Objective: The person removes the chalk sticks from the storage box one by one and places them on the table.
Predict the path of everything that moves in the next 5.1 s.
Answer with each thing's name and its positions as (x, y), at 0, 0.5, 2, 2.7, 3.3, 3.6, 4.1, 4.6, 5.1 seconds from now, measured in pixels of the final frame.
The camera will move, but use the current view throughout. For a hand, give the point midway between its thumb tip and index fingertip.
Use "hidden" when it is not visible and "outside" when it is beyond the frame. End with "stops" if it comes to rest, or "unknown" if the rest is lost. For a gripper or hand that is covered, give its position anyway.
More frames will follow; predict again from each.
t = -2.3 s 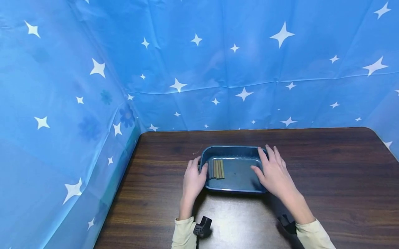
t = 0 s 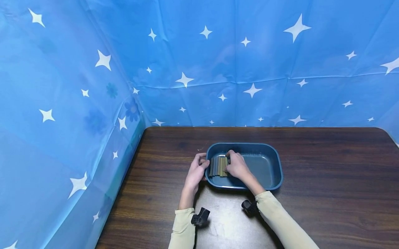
olive-yellow chalk stick: (226, 165) (225, 165) (274, 158) (296, 166) (305, 173) stops
right hand: (219, 159) (219, 158) (264, 150) (285, 157) (293, 164) (292, 165) (295, 157) (289, 149) (265, 150)

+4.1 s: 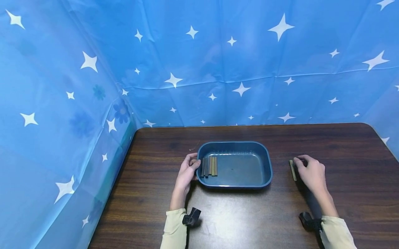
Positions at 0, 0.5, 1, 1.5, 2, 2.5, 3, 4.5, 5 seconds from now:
tan chalk stick: (216, 166) (216, 166) (216, 166) (216, 166) (216, 166) (216, 166) (215, 165) (226, 159) (243, 159)
right hand: (285, 154) (277, 147) (254, 148) (232, 155) (216, 160) (211, 157) (208, 157) (219, 153) (235, 152)

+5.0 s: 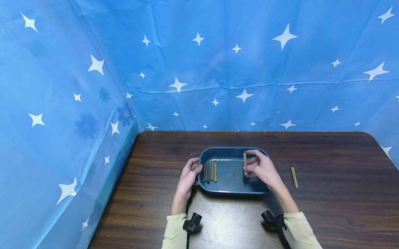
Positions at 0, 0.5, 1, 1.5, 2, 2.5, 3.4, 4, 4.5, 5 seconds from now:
tan chalk stick: (245, 164) (262, 163) (277, 165) (289, 168) (298, 174) (298, 177) stops
right hand: (238, 157) (254, 155) (268, 156) (279, 162) (287, 168) (287, 171) (291, 164) (278, 154) (256, 152) (231, 158)

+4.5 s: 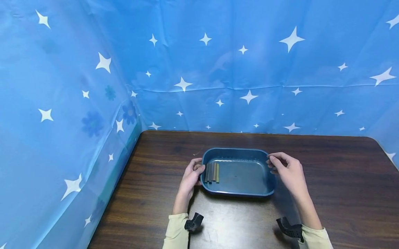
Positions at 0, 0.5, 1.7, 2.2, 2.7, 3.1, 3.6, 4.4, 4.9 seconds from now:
olive-yellow chalk stick: (218, 173) (218, 173) (217, 173) (215, 174) (213, 174) (213, 174) (216, 174) (241, 166) (265, 163)
right hand: (260, 154) (235, 159) (212, 165) (209, 166) (210, 165) (209, 165) (209, 164) (234, 157) (258, 153)

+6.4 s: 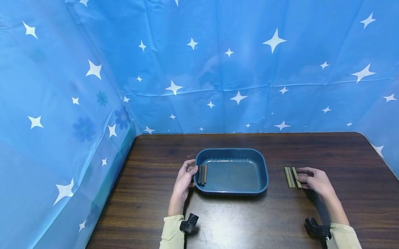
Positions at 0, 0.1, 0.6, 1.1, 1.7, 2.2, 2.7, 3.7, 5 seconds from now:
right hand: (286, 170) (286, 170) (285, 169) (286, 163) (267, 156) (250, 157) (233, 158) (203, 165) (200, 166)

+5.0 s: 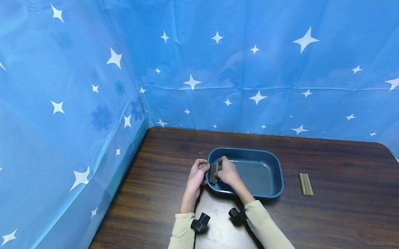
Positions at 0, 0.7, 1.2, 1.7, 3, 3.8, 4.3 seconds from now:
brown chalk stick: (217, 172) (217, 172) (219, 170) (228, 167) (283, 166) (310, 177) (314, 184)
right hand: (211, 164) (210, 164) (212, 162) (221, 158) (273, 156) (298, 167) (301, 175)

